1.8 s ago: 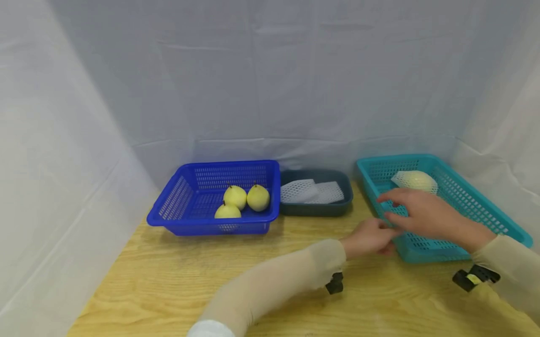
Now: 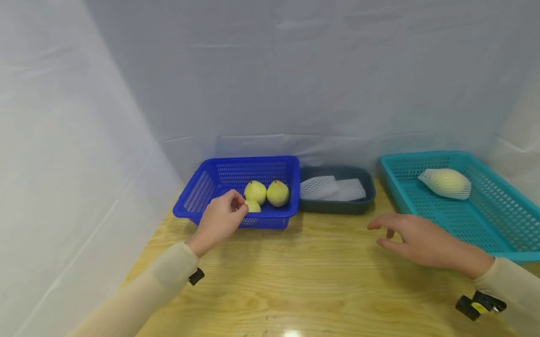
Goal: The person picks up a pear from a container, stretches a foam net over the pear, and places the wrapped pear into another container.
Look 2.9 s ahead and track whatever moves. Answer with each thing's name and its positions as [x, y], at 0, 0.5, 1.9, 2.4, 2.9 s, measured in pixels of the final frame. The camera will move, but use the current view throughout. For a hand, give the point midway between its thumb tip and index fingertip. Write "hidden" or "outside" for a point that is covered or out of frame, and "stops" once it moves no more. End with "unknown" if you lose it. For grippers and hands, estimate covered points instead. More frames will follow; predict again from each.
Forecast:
left hand: [240, 205] [201, 195] [183, 210] stops
right hand: [360, 232] [359, 235] [328, 216] [291, 192] [270, 181]

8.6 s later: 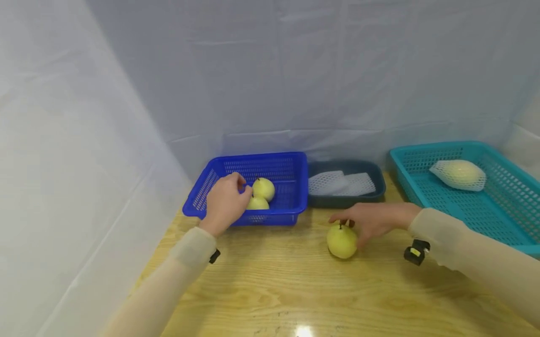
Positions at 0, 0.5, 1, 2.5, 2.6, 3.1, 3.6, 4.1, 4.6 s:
white foam net sleeve: [327, 183] [327, 183] [327, 183] [323, 184] [323, 183] [328, 171] [331, 169] [337, 194] [350, 234]
left hand: [241, 186] [280, 202] [309, 224] [309, 231] [308, 231] [309, 231] [308, 226] [311, 202] [332, 205]
right hand: [333, 232] [339, 221] [339, 204] [323, 178] [324, 176] [332, 167] [339, 164] [340, 183] [335, 205]

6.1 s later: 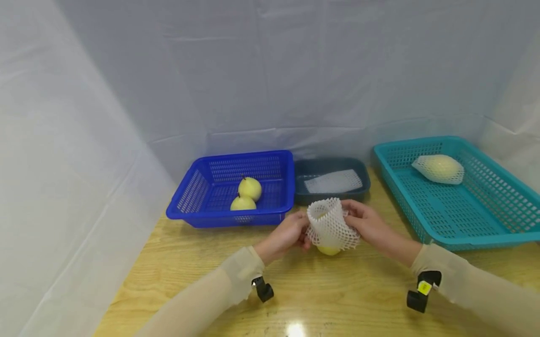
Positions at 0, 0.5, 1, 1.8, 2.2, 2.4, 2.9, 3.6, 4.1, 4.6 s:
yellow pear: [330, 242] [330, 242] [330, 242] [330, 242] [330, 239] [330, 239] [332, 229] [333, 225] stops
white foam net sleeve: [332, 226] [330, 230] [330, 235] [329, 233] [328, 235] [329, 237] [330, 228] [333, 223] stops
left hand: [305, 219] [305, 225] [303, 228] [316, 229] [318, 234] [318, 235] [317, 227] [323, 227] [323, 222] [316, 222]
right hand: [329, 210] [329, 216] [333, 224] [331, 228] [326, 234] [325, 234] [324, 227] [325, 221] [327, 214] [326, 214]

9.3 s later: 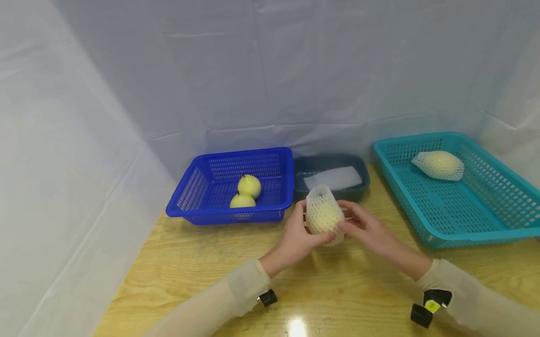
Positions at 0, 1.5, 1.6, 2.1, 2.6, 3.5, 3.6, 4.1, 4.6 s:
yellow pear: [324, 217] [329, 218] [330, 219] [331, 224] [336, 222] [358, 217] [364, 214] [394, 185] [414, 159]
white foam net sleeve: [324, 215] [329, 217] [330, 217] [330, 226] [335, 224] [358, 216] [363, 212] [392, 183] [412, 156]
left hand: [316, 214] [320, 216] [320, 216] [318, 225] [319, 224] [348, 219] [355, 220] [386, 220] [408, 210]
right hand: [328, 210] [328, 212] [329, 213] [327, 218] [327, 218] [345, 210] [351, 206] [378, 177] [397, 153]

